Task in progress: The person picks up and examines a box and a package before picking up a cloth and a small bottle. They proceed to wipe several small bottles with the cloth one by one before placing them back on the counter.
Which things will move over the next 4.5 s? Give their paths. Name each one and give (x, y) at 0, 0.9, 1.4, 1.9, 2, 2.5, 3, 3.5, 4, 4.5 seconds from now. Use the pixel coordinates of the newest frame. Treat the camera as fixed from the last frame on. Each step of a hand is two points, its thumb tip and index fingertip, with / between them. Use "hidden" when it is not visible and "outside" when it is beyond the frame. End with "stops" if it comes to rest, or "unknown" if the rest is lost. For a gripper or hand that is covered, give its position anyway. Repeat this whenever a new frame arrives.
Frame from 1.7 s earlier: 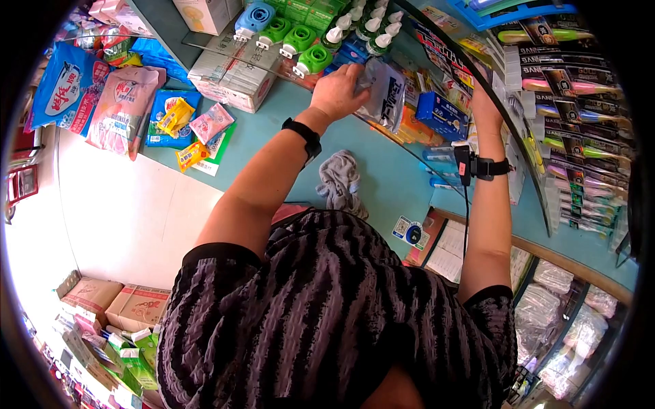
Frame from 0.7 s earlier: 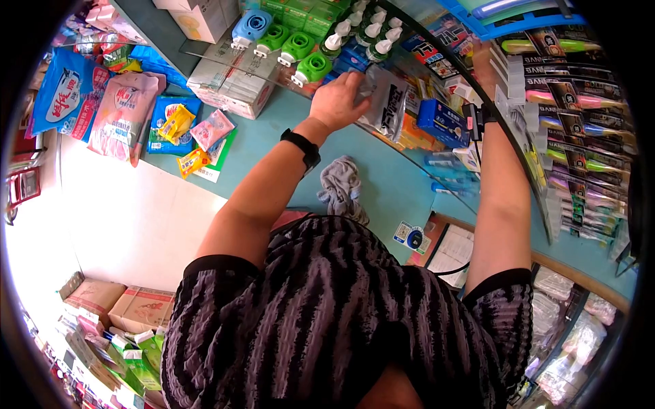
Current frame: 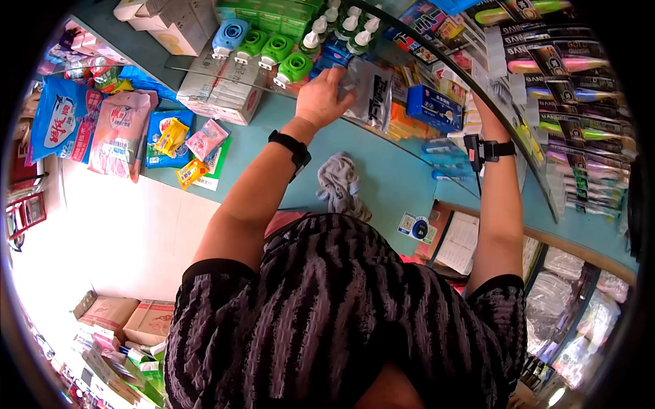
silver foil package: (369, 94) (369, 94) (370, 94) (372, 93) (373, 95) (374, 94) (373, 101) (388, 98) (485, 140) (486, 170)
dark blue box: (435, 108) (435, 108) (435, 108) (426, 106) (425, 104) (428, 102) (454, 120) stops
left hand: (353, 93)/(343, 73) (354, 93)/(343, 72) (355, 93)/(344, 73) (356, 94)/(344, 73) (356, 94)/(345, 73) (359, 95)/(348, 72) (345, 98)/(342, 74) (366, 113)/(358, 93) (405, 79)/(403, 72) (413, 66)/(411, 60)
right hand: (477, 72)/(483, 56) (471, 72)/(480, 59) (466, 83)/(475, 69) (430, 124)/(442, 89) (431, 126)/(442, 89) (428, 122)/(448, 85) (396, 135)/(400, 121) (408, 124)/(416, 97) (496, 149)/(505, 135) (490, 195)/(502, 179)

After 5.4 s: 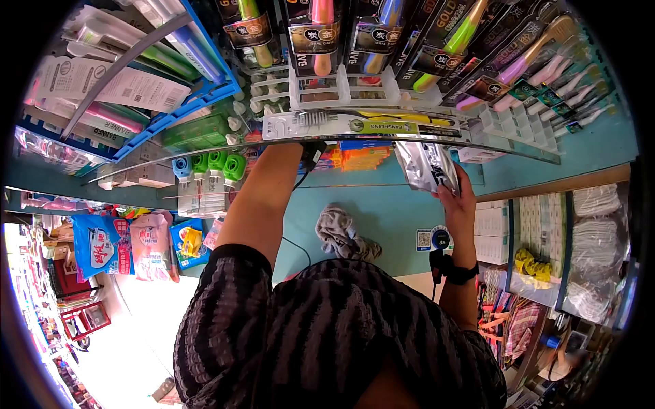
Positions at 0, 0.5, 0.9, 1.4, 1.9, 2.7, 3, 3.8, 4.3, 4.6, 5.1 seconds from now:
silver foil package: (427, 166) (421, 149) hidden hidden hidden hidden hidden hidden hidden hidden hidden
yellow and silver sachets: hidden hidden (299, 159) (303, 161) (307, 163) (363, 165) (363, 162) (365, 159) (364, 159) (366, 159) (368, 171)
small box with white label: (323, 135) (323, 135) (323, 135) (323, 135) (323, 135) (323, 135) (323, 135) (326, 130) (311, 138) (320, 161) (373, 162)
left hand: (314, 105)/(311, 100) (293, 120)/(291, 116) (282, 164)/(277, 156) unknown
right hand: (442, 188)/(451, 163) (441, 167)/(446, 142) (376, 96)/(376, 78) (361, 95)/(361, 78) (344, 142)/(346, 133) (376, 167)/(380, 153) (377, 168)/(389, 143) (379, 176)/(382, 154) (381, 178)/(390, 156) (385, 180)/(394, 161) (393, 160)/(389, 155)

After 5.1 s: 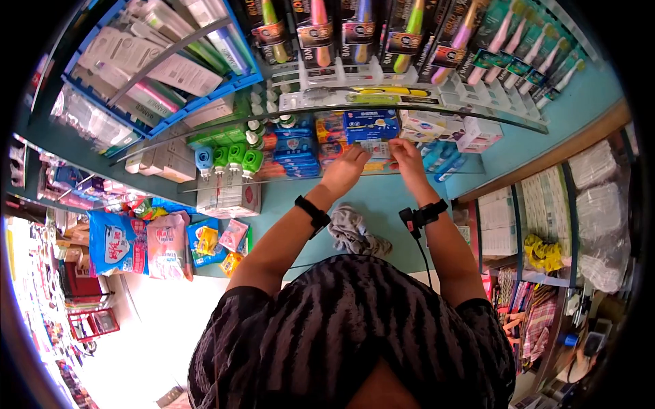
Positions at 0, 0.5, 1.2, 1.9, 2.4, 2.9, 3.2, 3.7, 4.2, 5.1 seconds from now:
left hand: (362, 164)/(369, 155) (358, 165)/(367, 153) (296, 185)/(292, 173) (280, 192)/(279, 175) (215, 174)/(190, 160) (221, 170)/(191, 150) (219, 174)/(191, 154) (219, 174)/(187, 154) (219, 173)/(200, 148) (209, 176)/(188, 155)
right hand: (393, 147)/(389, 144) (383, 157)/(385, 142) (405, 164)/(405, 159) (331, 178)/(333, 168) (326, 187)/(319, 167) (324, 188)/(320, 168) (323, 190)/(321, 169) (319, 190)/(317, 167) (236, 176)/(237, 147) (231, 171)/(237, 149)

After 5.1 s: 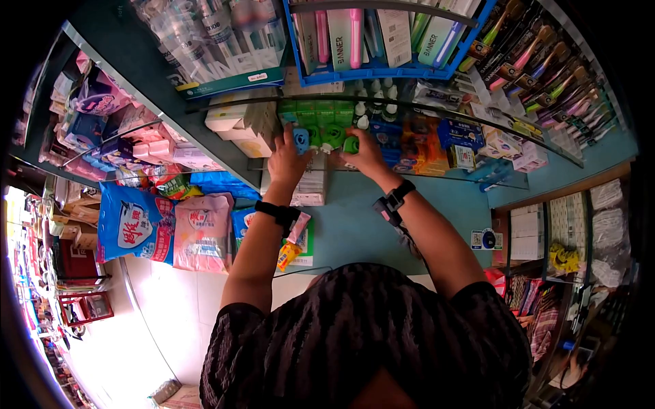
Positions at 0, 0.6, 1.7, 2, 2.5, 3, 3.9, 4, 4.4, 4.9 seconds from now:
green and white plug-in mosquito repeller: (350, 144) (392, 179) (411, 199) (386, 201) (374, 215) (382, 211) (404, 205) (406, 207) (413, 209) (427, 216)
gray cloth: (405, 238) (405, 238) (405, 238) (405, 238) (414, 228) (433, 228) (412, 225) (416, 228) (421, 230) (428, 239)
left hand: (312, 154)/(287, 125) (312, 153)/(286, 125) (317, 148)/(304, 132) (400, 202)/(394, 195) (387, 211)/(384, 208) (382, 200)/(389, 204) (418, 204)/(411, 205) (418, 204)/(412, 205) (432, 215)/(424, 212) (432, 204)/(429, 198)
right hand: (342, 153)/(351, 132) (409, 172)/(391, 170) (429, 195)/(414, 194) (405, 198)/(392, 197) (425, 235)/(434, 231) (438, 221)/(439, 219) (426, 196)/(423, 197) (433, 196)/(428, 195) (442, 205)/(431, 208) (460, 206)/(436, 198)

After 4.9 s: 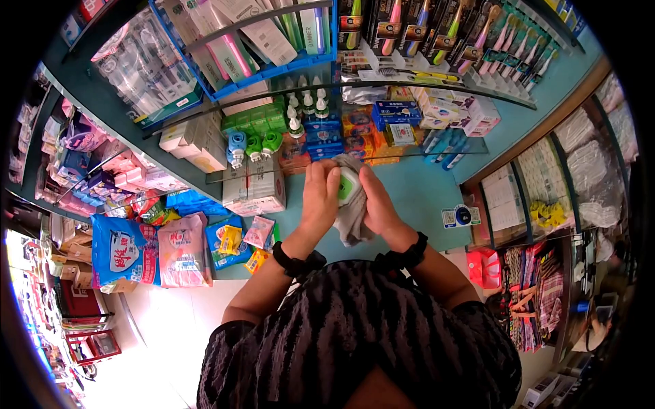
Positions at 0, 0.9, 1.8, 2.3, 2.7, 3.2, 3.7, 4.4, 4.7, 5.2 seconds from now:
green and white plug-in mosquito repeller: (346, 186) (377, 200) (360, 197) (357, 196) (339, 200) (334, 214) (327, 218) (324, 230) (324, 236) (324, 236)
gray cloth: (352, 208) (382, 225) (372, 214) (344, 239) (346, 238) (340, 241) (339, 224) (346, 218) (354, 213) (386, 209)
left hand: (336, 170)/(336, 167) (391, 212)/(375, 181) (370, 199)/(359, 188) (363, 201)/(350, 192) (350, 210)/(336, 199) (339, 218)/(327, 214) (326, 224)/(320, 212) (324, 235)/(316, 224) (314, 204)/(309, 194) (304, 126)/(293, 116)
right hand: (368, 165)/(344, 165) (385, 168)/(373, 179) (374, 180)/(372, 190) (356, 196)/(352, 194) (344, 200)/(344, 197) (340, 206)/(339, 201) (351, 194)/(349, 190) (364, 191)/(362, 188) (372, 182)/(369, 179) (405, 190)/(400, 185)

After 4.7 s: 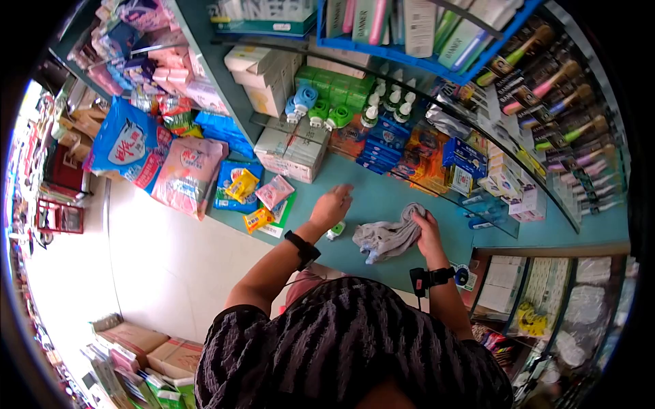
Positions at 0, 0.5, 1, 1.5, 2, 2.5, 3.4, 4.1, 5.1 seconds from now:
gray cloth: (389, 236) (413, 248) (431, 216) (421, 218) (431, 241) (424, 239) (430, 238) (422, 235) (407, 248)
small green bottle with white cap: (370, 116) (372, 104) (420, 175) (422, 193) (434, 214) (419, 203) (411, 238) (336, 206) (313, 215)
left hand: (351, 202)/(351, 189) (382, 121)/(377, 105) (431, 188)/(436, 179) (434, 206)/(437, 194) (443, 229)/(449, 209) (427, 214)/(435, 200) (430, 241)/(436, 225) (343, 216)/(343, 204) (321, 216)/(320, 202)
right hand: (415, 212)/(413, 206) (441, 238)/(438, 230) (446, 212)/(448, 194) (449, 200)/(442, 195) (465, 213)/(453, 209) (458, 211)/(450, 206) (456, 210)/(446, 211) (456, 216)/(446, 226) (446, 223)/(437, 232)

